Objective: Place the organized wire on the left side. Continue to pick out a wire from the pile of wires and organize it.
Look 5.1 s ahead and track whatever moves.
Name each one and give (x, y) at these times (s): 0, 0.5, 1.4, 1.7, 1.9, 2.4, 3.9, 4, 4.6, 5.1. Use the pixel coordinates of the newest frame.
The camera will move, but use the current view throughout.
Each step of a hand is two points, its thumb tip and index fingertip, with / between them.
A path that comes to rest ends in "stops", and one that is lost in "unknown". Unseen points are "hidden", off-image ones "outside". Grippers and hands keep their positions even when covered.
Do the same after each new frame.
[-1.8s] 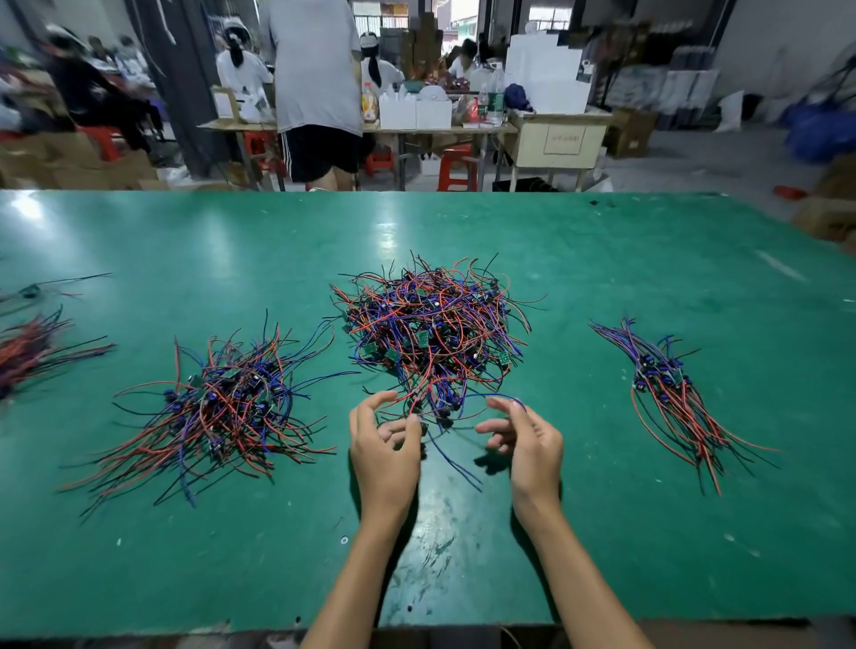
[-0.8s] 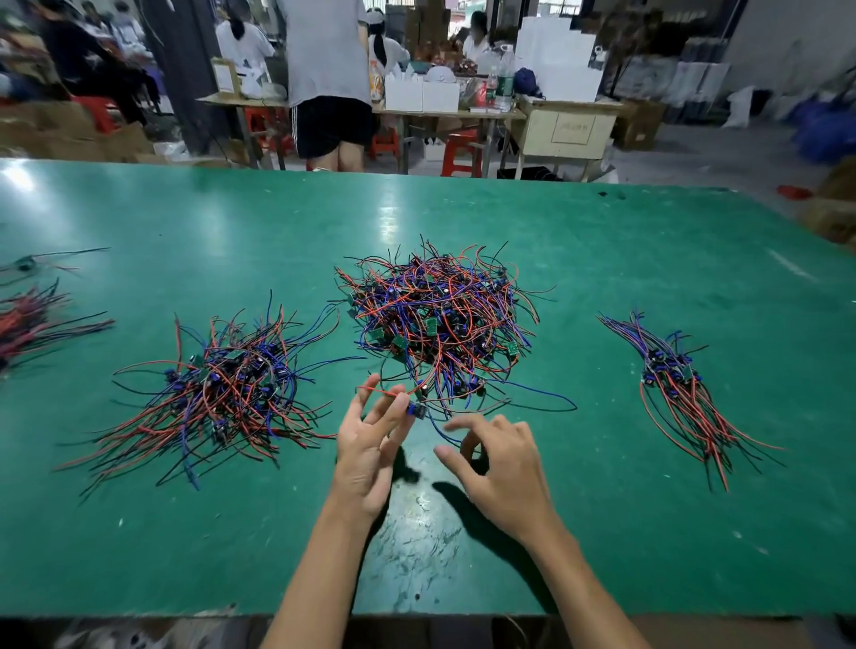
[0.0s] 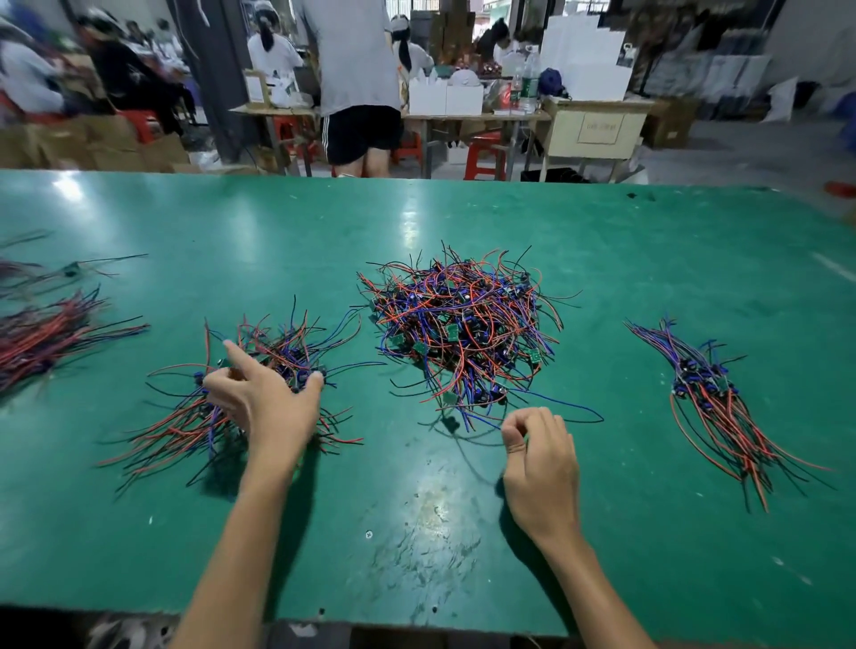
small circuit board with red and blue wires: (451, 423) (479, 436) (438, 399) (465, 425) (480, 432) (502, 446) (491, 446) (494, 452) (503, 483) (480, 436)
left hand: (318, 374)/(237, 352) (501, 443)/(488, 428) (435, 385)/(447, 400) (460, 427)/(481, 431) (472, 433)/(483, 433) (474, 432)/(481, 409) (491, 442)/(502, 465) (497, 445)/(508, 458) (511, 473)/(514, 495) (490, 423)/(502, 432)
right hand: (514, 428)/(511, 441) (559, 419)/(549, 429) (518, 471)/(491, 427) (495, 429)/(490, 419) (479, 444)/(478, 423) (508, 422)/(499, 435) (500, 429)/(483, 434) (509, 424)/(492, 431) (587, 416)/(577, 411) (541, 430)/(525, 407)

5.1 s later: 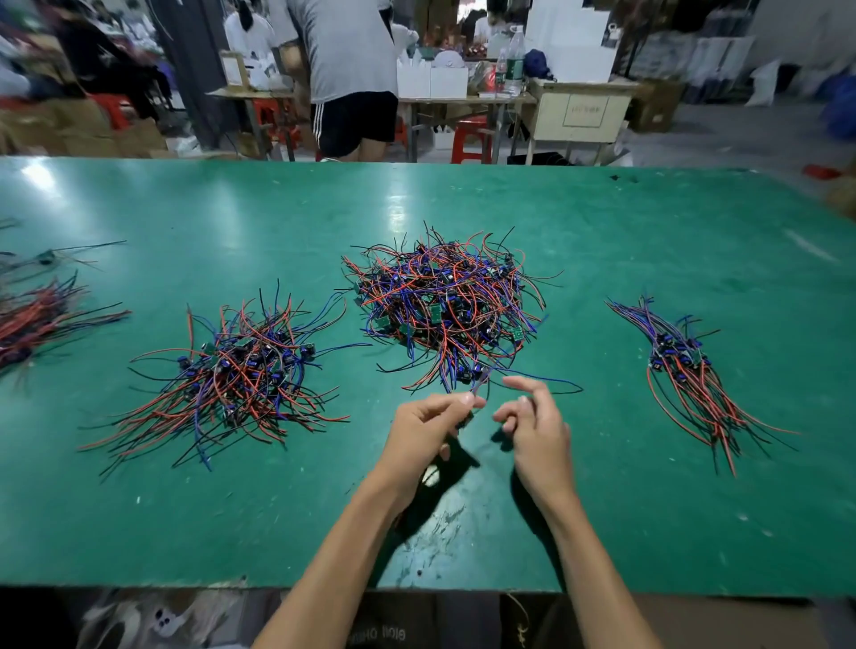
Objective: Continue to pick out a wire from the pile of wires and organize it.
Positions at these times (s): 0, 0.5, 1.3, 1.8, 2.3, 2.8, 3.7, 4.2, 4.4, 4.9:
small circuit board with red and blue wires: (461, 408) (466, 385) (507, 412) (486, 430) (480, 431) (503, 451) (513, 418) (559, 407) (551, 403) (538, 398)
left hand: (471, 396)/(483, 404) (461, 365)/(463, 381) (469, 396)/(485, 400) (493, 452)/(497, 405) (486, 412)/(506, 419) (510, 444)/(520, 454) (492, 438)/(499, 424) (474, 421)/(473, 412) (457, 404)/(448, 392) (439, 394)/(426, 380)
right hand: (522, 403)/(506, 381) (478, 401)/(475, 408) (533, 388)/(520, 414) (503, 394)/(496, 405) (494, 399)/(474, 408) (536, 395)/(516, 398) (544, 382)/(520, 389) (598, 392)/(572, 390) (593, 391)/(569, 395) (583, 389)/(565, 396)

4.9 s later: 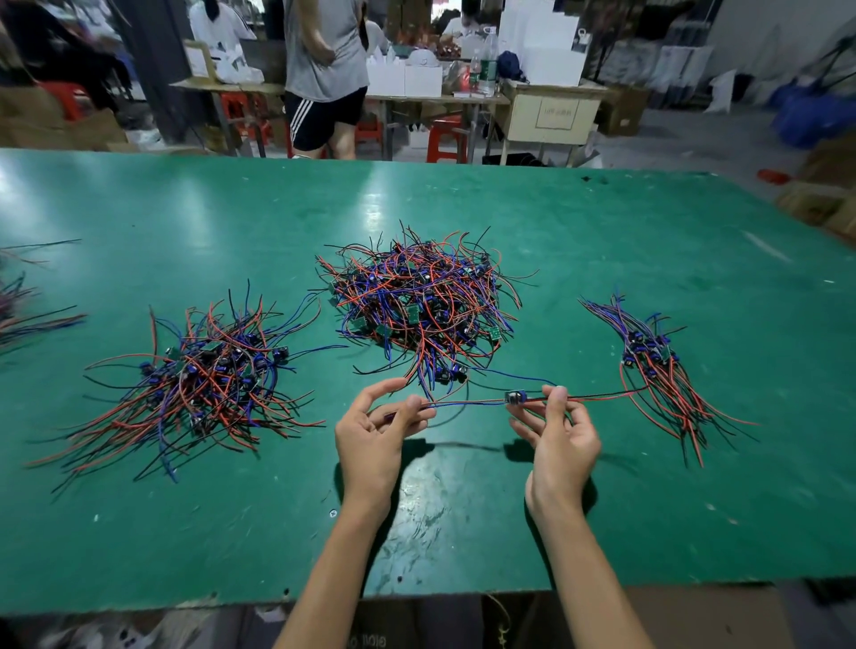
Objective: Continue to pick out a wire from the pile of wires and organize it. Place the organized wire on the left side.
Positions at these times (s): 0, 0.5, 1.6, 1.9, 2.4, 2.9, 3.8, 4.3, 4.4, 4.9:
small circuit board with red and blue wires: (516, 397) (510, 413) (643, 341) hidden hidden hidden hidden hidden hidden hidden
small circuit board with red and blue wires: (457, 376) (457, 376) (457, 376) (457, 376) (442, 398) (446, 420) (482, 364) (418, 349) (370, 329) outside
left hand: (417, 396)/(404, 382) (407, 394)/(394, 385) (385, 397)/(401, 392) (405, 400)/(420, 397) (437, 405)/(436, 379) (434, 416)/(441, 405) (436, 423)/(448, 398) (375, 384)/(381, 371) (318, 362)/(320, 347) (283, 392)/(257, 367)
right hand: (559, 388)/(542, 396) (524, 388)/(520, 392) (605, 342)/(601, 335) (488, 380)/(488, 379) (471, 417)/(468, 411) (452, 403)/(449, 404) (496, 361)/(483, 349) (496, 361)/(481, 350) (486, 375)/(474, 362) (435, 380)/(449, 388)

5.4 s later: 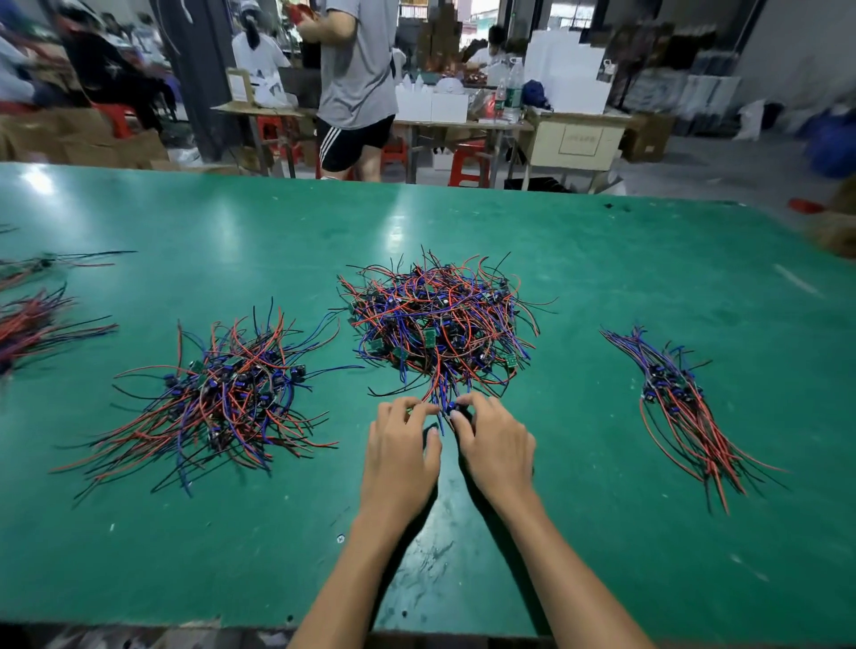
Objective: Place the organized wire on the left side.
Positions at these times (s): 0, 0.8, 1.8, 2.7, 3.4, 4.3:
small circuit board with red and blue wires: (451, 407) (459, 445) (481, 449) (491, 448) (493, 459) (477, 428)
left hand: (434, 429)/(437, 410) (439, 438)/(445, 425) (468, 422)/(470, 446) (494, 435)/(497, 468) (504, 454)/(516, 469) (462, 424)/(469, 432)
right hand: (455, 406)/(460, 399) (489, 425)/(469, 436) (488, 428)/(488, 424) (495, 425)/(479, 428) (536, 395)/(518, 397) (506, 420)/(490, 436)

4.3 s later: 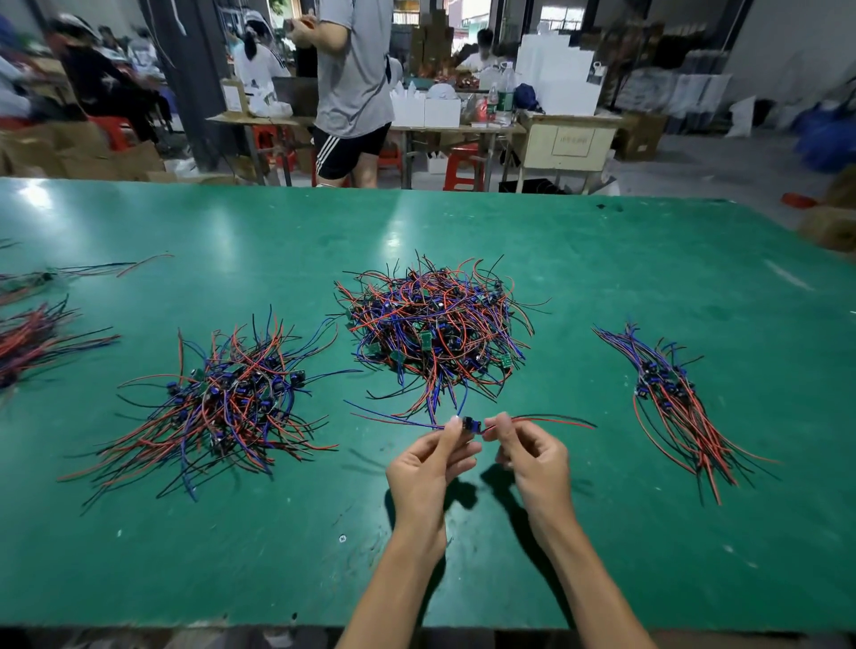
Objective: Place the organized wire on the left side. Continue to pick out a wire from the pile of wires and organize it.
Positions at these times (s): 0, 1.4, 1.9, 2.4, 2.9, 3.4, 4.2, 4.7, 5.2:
small circuit board with red and blue wires: (471, 426) (479, 454) (473, 460) (473, 458) (507, 423) (516, 413) (605, 353) (638, 328) (635, 386)
left hand: (457, 423)/(464, 430) (484, 445)/(497, 455) (478, 450)/(486, 457) (479, 451)/(488, 459) (468, 448)/(475, 451) (435, 422)/(431, 430) (409, 414)/(424, 420) stops
right hand: (499, 417)/(485, 433) (490, 437)/(479, 438) (500, 411)/(482, 412) (515, 390)/(495, 403) (540, 401)/(525, 405) (559, 405)/(543, 405) (643, 355)/(636, 352) (677, 350)/(665, 342) (575, 372)/(573, 364)

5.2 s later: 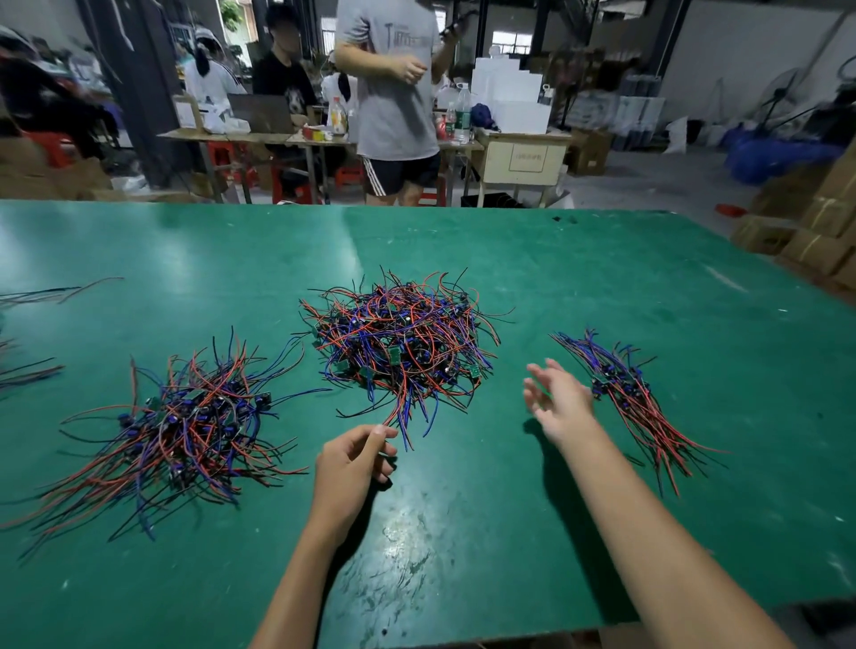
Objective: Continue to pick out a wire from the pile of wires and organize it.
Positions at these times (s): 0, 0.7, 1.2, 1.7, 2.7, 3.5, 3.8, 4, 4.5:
small circuit board with red and blue wires: (472, 379) (468, 372) (476, 388) (427, 422) (436, 436) (421, 452) (391, 429) (261, 385) hidden
left hand: (380, 430)/(398, 436) (381, 432)/(398, 439) (386, 436)/(402, 442) (422, 465)/(430, 454) (401, 444)/(384, 407) (398, 461)/(403, 448) (391, 443)/(388, 424) (265, 395)/(251, 388) (295, 433)/(291, 414)
right hand: (541, 379)/(538, 371) (459, 376)/(474, 360) (467, 389)/(471, 385) (416, 428)/(413, 419) (450, 429)/(453, 422) (450, 433)/(444, 427) (440, 436)/(433, 430) (431, 445)/(424, 441) (407, 420)/(412, 431)

